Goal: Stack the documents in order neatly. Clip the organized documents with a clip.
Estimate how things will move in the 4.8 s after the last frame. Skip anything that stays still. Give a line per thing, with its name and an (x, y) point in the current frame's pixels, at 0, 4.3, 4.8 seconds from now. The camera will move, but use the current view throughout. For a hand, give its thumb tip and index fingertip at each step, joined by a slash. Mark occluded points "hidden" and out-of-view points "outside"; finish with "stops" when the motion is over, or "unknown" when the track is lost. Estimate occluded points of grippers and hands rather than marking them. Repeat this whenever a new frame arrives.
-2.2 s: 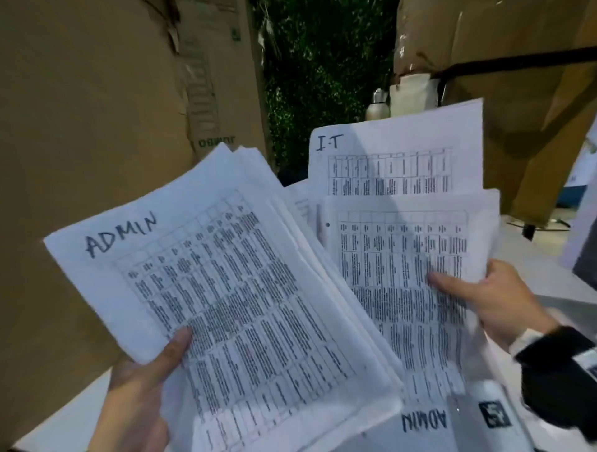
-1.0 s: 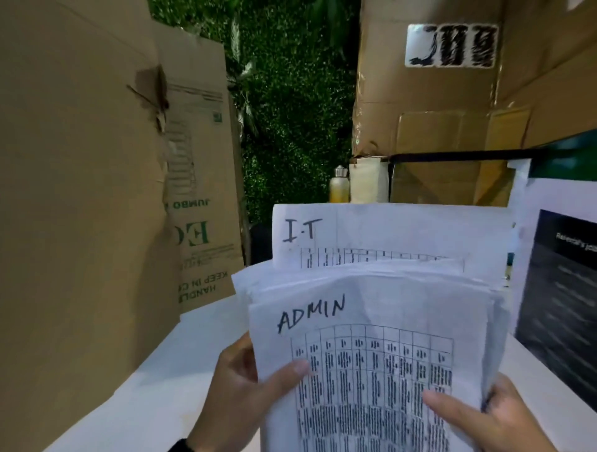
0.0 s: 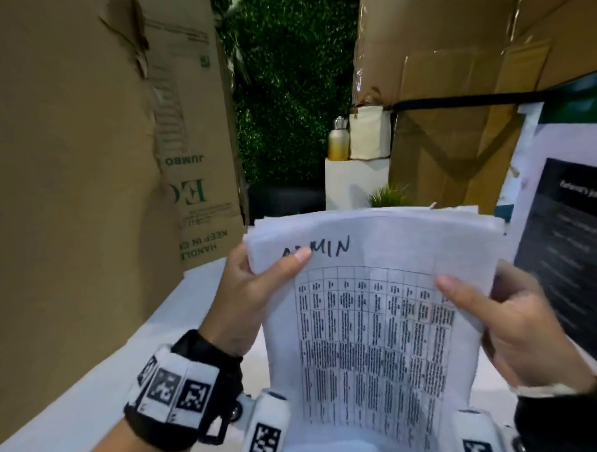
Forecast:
left hand: (305, 258)/(314, 234) (277, 338)/(282, 313) (334, 299)/(337, 294)
right hand: (447, 287)/(433, 263) (431, 352)/(396, 327) (409, 338)/(392, 326)

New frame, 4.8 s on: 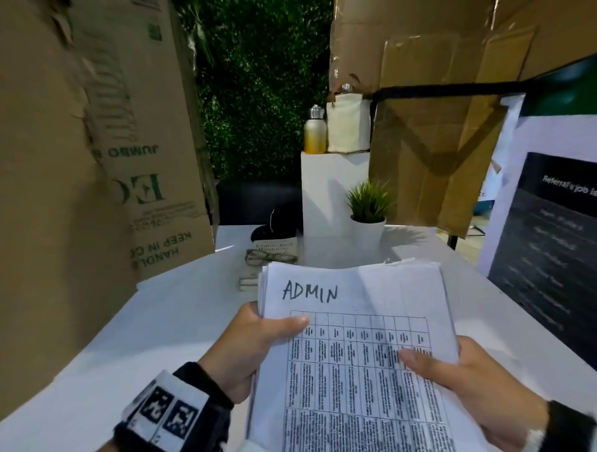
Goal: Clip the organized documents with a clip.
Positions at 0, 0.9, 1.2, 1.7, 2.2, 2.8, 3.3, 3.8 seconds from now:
stack of printed documents marked ADMIN: (359, 373) (321, 389) (321, 395) (329, 389) (342, 396) (351, 406) (364, 391) (384, 408)
black binder clip: hidden (346, 300) (348, 298) (353, 308) (360, 308) (372, 329) (358, 288) (382, 302)
left hand: (312, 322)/(315, 313) (279, 365)/(285, 351) (280, 365)/(286, 351) (292, 347)/(296, 346) (307, 357)/(312, 345) (317, 364)/(328, 352) (311, 357)/(320, 337) (324, 363)/(331, 346)
right hand: (410, 382)/(382, 353) (347, 288)/(336, 290) (351, 293)/(358, 296) (363, 317)/(356, 299) (373, 323)/(372, 317) (374, 331)/(373, 318) (355, 304)/(358, 283) (379, 256)/(369, 290)

